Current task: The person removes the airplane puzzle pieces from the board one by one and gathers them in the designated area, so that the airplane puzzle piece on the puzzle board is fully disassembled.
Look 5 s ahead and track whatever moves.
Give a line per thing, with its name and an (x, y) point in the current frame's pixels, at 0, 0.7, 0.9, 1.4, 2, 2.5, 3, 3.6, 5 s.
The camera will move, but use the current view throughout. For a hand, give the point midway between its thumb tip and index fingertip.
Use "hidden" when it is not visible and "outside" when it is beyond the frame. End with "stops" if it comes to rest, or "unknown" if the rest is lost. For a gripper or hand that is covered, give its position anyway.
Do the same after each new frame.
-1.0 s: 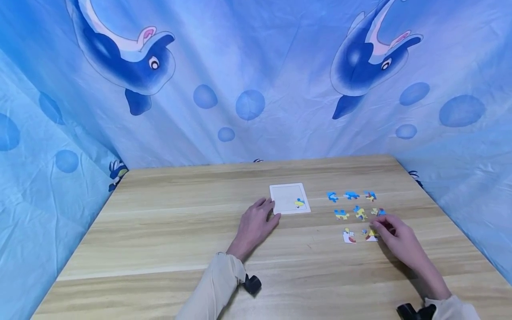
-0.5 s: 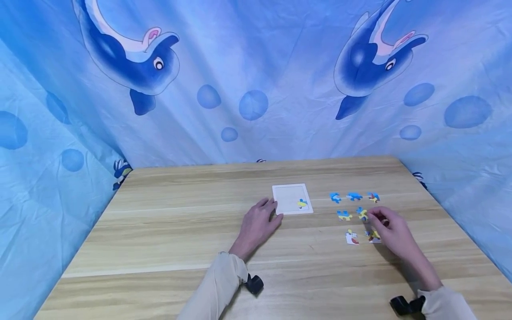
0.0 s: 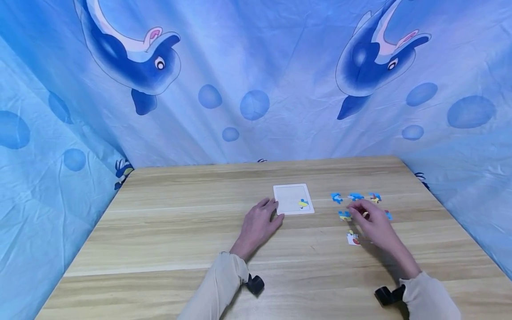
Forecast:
right hand: (347, 211) (326, 206) (321, 204) (310, 204) (300, 204) (299, 204) (298, 204) (300, 203) (309, 202)

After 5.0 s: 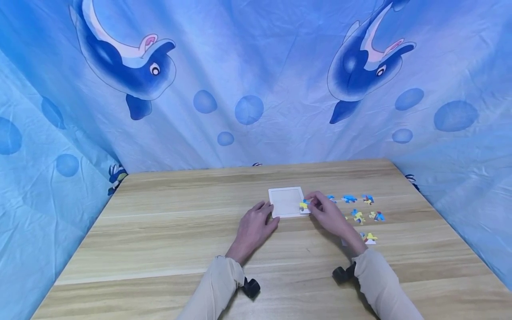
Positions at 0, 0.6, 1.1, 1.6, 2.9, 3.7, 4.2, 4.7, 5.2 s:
yellow, blue and white corner puzzle piece: (304, 207) (321, 210) (329, 212) (339, 216) (363, 224) (379, 230) (386, 233) stops
right hand: (303, 204) (320, 206) (330, 209) (340, 212) (365, 219) (382, 226) (388, 228) (389, 232) (389, 235)

